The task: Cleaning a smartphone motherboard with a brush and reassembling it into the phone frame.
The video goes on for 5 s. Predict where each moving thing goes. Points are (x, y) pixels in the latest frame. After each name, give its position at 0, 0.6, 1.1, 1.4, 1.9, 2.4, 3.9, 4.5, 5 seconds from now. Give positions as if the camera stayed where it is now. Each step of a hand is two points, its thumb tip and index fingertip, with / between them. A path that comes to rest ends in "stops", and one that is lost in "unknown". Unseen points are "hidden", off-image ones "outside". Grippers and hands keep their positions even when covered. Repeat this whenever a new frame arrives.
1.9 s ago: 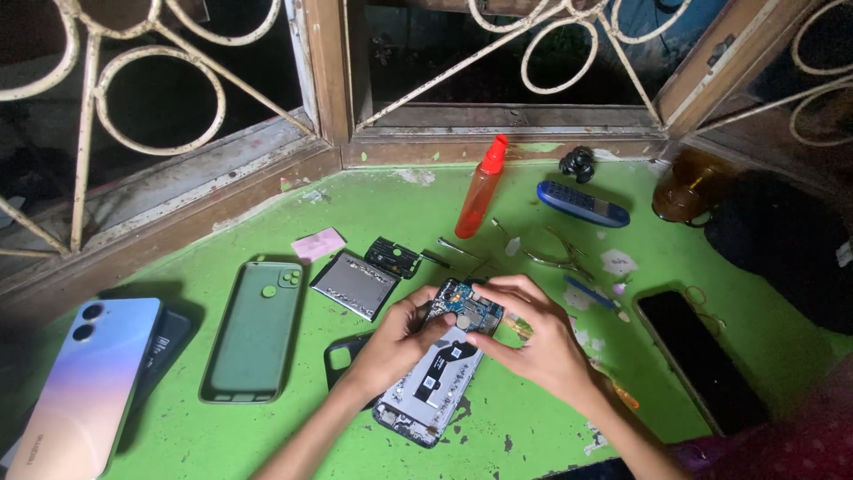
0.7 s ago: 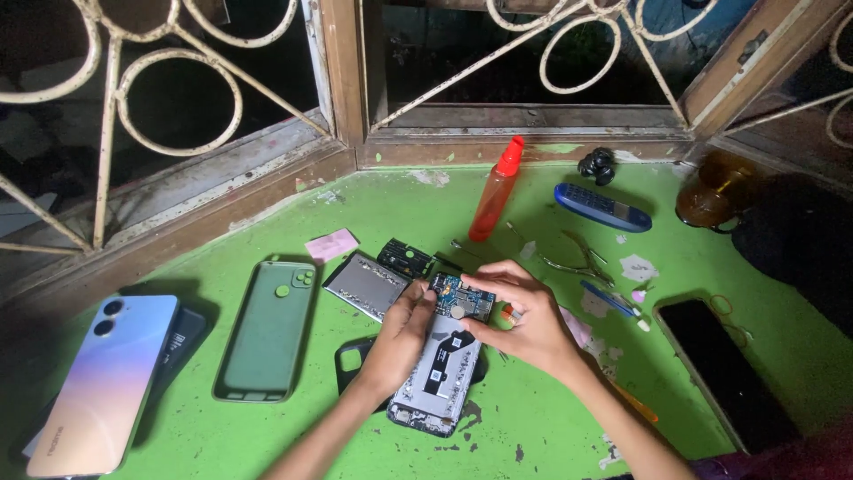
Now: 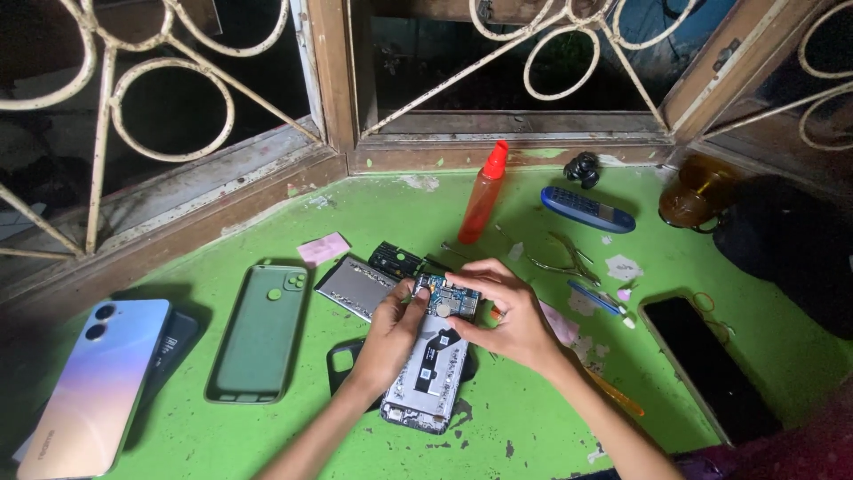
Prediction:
opened smartphone frame: (431, 359) (430, 358) (431, 357) (436, 356) (436, 359) (440, 355) (442, 351) (440, 349) (447, 376)
blue phone motherboard: (450, 297) (455, 299) (457, 298) (460, 298) (462, 301) (457, 297) (445, 286) (442, 288) (461, 311)
left hand: (428, 292)/(444, 309) (423, 284)/(440, 309) (425, 291)/(443, 303) (426, 291)/(449, 293) (427, 304)/(448, 308) (424, 281)/(450, 302) (447, 298)/(452, 295) (421, 291)/(433, 287) (449, 302)/(470, 306)
right hand: (454, 327)/(449, 278) (457, 328)/(454, 281) (459, 329)/(458, 281) (466, 327)/(464, 280) (466, 331)/(465, 282) (462, 327)/(462, 274) (457, 320)/(471, 267) (454, 315)/(464, 271) (452, 309)/(434, 299)

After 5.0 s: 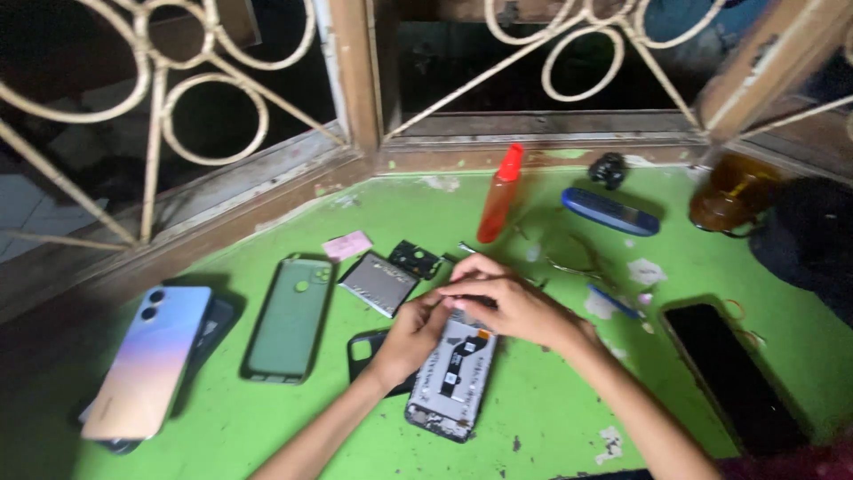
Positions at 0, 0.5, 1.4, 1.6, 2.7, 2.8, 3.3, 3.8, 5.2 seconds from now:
opened smartphone frame: (454, 368) (450, 370) (448, 362) (444, 373) (438, 404) (437, 404) (438, 412) (406, 358) (419, 372)
blue phone motherboard: (471, 307) (474, 305) (468, 297) (466, 314) (486, 371) (485, 372) (491, 382) (453, 310) (464, 330)
small translucent plastic pick: (533, 252) (533, 252) (533, 252) (533, 252) (533, 252) (533, 252) (533, 252) (533, 252) (551, 357)
left hand: (459, 298)/(479, 302) (455, 304)/(476, 297) (456, 311)/(456, 279) (461, 319)/(466, 303) (476, 365)/(492, 354) (476, 366)/(490, 361) (481, 378)/(484, 380) (429, 307)/(440, 292) (447, 334)/(455, 310)
right hand: (462, 304)/(445, 295) (462, 308)/(452, 301) (464, 300)/(447, 275) (463, 308)/(453, 296) (477, 356)/(478, 349) (476, 361)/(477, 353) (484, 354)/(484, 346) (535, 378)/(528, 382) (554, 372)/(552, 356)

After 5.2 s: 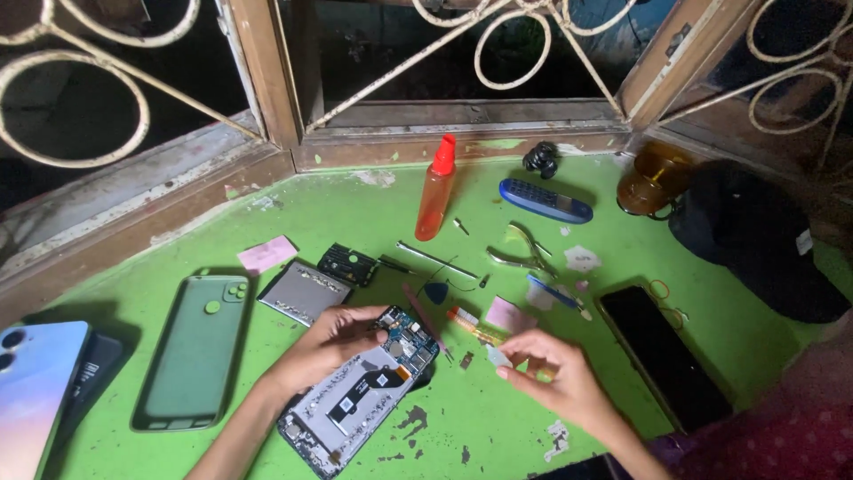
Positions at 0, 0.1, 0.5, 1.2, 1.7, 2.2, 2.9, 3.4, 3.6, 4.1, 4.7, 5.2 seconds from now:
blue phone motherboard: (407, 339) (408, 338) (409, 340) (409, 341) (409, 352) (411, 357) (417, 347) (414, 342) (413, 340) (413, 339) (415, 342) (416, 348)
small translucent plastic pick: (498, 357) (498, 362) (483, 368) (490, 353) (413, 333) (407, 334) (463, 266) (467, 233) (461, 244) (454, 245) stops
tiny dark phone component: (467, 360) (467, 360) (467, 360) (467, 360) (467, 360) (467, 360) (467, 360) (467, 360) (467, 360) (467, 360) (467, 361) (448, 323)
left hand: (388, 346)/(396, 317) (387, 348)/(396, 315) (388, 350)/(398, 315) (390, 349)/(398, 315) (396, 351)/(413, 324) (400, 354)/(415, 322) (398, 355)/(406, 328) (390, 353)/(399, 327) (390, 354)/(399, 327) (387, 349)/(399, 323) (399, 349)/(403, 315) (396, 355)/(405, 327)
right hand: (502, 372)/(499, 355) (502, 380)/(498, 358) (489, 384)/(482, 365) (497, 368)/(492, 347) (417, 343)/(412, 327) (417, 344)/(408, 328) (473, 281)/(456, 252) (461, 245)/(465, 225) (458, 255)/(458, 240) (487, 243)/(487, 230) (469, 371)/(466, 360) (457, 326)/(448, 320)

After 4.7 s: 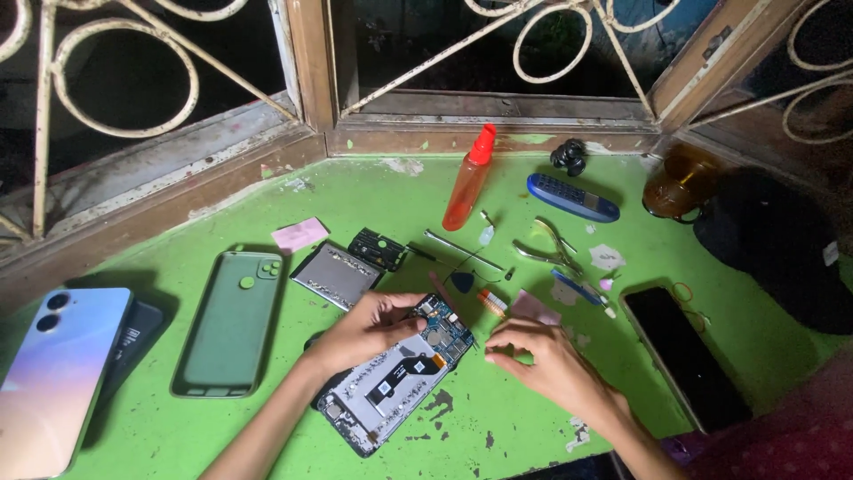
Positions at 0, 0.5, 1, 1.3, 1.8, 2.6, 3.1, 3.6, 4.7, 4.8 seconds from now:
opened smartphone frame: (395, 375) (396, 380) (396, 379) (396, 380) (395, 380) (394, 383) (393, 385) (395, 390) stops
blue phone motherboard: (443, 328) (445, 333) (444, 333) (446, 337) (445, 338) (444, 342) (447, 345) (447, 352) stops
tiny dark phone component: (489, 351) (475, 312) (421, 300) (422, 306) (421, 311) (421, 313) hidden hidden hidden hidden
left hand: (428, 333)/(430, 301) (426, 339)/(433, 313) (428, 332)/(443, 314) (429, 333)/(439, 315) (428, 332)/(440, 311) (432, 332)/(444, 315) (433, 335)/(444, 323) stops
right hand: (492, 360)/(490, 349) (484, 315)/(476, 308) (427, 303)/(418, 297) (429, 307)/(422, 305) (429, 310)/(424, 311) (430, 316)/(425, 313) (434, 315)/(430, 321) (435, 322)/(425, 326) stops

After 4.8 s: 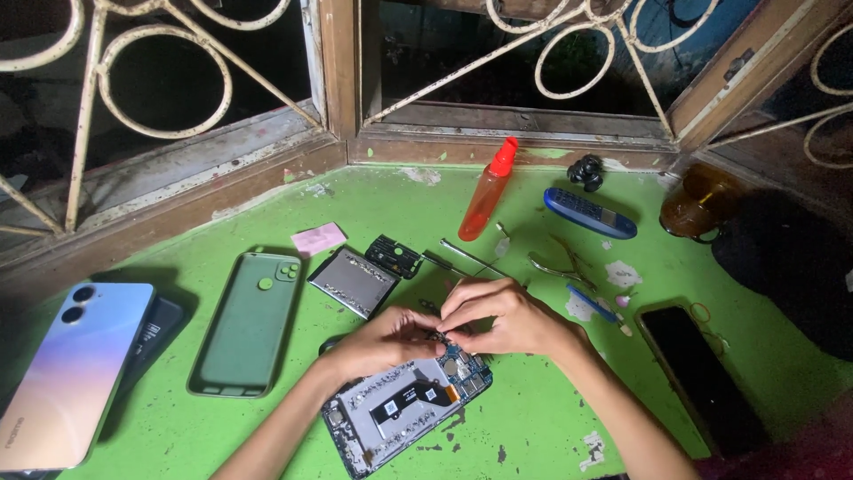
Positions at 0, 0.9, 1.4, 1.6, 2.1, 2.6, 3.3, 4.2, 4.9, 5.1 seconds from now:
left hand: (451, 357)/(457, 336) (451, 388)/(467, 343) (453, 388)/(458, 339) (453, 390)/(454, 338) (454, 388)/(466, 343) (452, 387)/(465, 349) (455, 389)/(466, 353) (456, 393)/(459, 353) (450, 380)/(460, 362) (453, 377)/(459, 338)
right hand: (453, 336)/(443, 336) (456, 338)/(447, 338) (458, 346)/(450, 343) (456, 348)/(451, 349) (458, 345)/(453, 346) (457, 343)/(450, 346) (459, 346)/(459, 349) (463, 349)/(467, 352) (481, 396)/(444, 344) (466, 363)/(454, 340)

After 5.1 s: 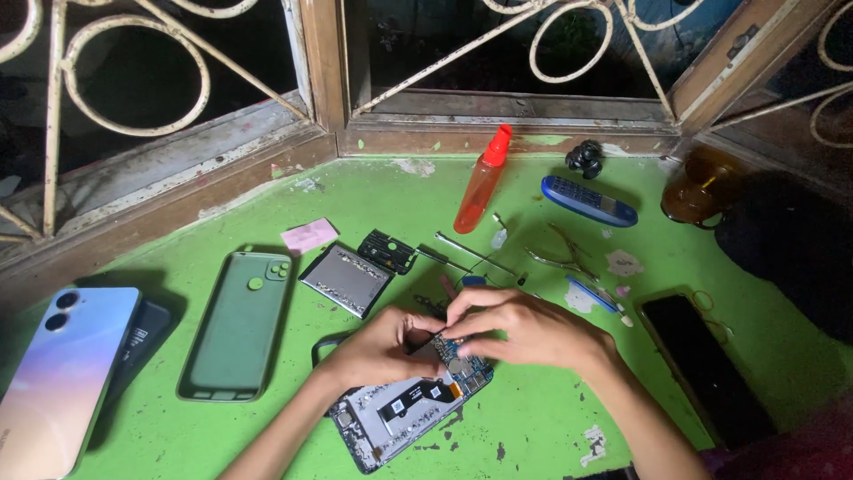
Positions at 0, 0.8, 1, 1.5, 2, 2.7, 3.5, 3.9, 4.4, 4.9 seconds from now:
opened smartphone frame: (411, 399) (415, 397) (415, 396) (415, 398) (417, 380) (418, 357) (411, 348) stops
blue phone motherboard: (462, 363) (466, 360) (466, 359) (465, 363) (463, 329) (452, 298) (453, 294) (450, 295) (455, 295) (481, 295)
left hand: (449, 377)/(455, 335) (452, 372)/(460, 333) (450, 374)/(458, 334) (454, 377)/(455, 335) (444, 351)/(449, 303) (415, 291)/(428, 301) (409, 282)/(419, 282) (415, 284)/(422, 283) (416, 280)/(425, 277) (410, 279)/(416, 277)
right hand: (462, 361)/(449, 338) (465, 336)/(452, 328) (469, 332)/(458, 329) (466, 340)/(462, 348) (477, 367)/(456, 309) (453, 330)/(449, 276) (455, 320)/(458, 275) (450, 319)/(451, 276) (453, 324)/(456, 274) (488, 324)/(482, 271)

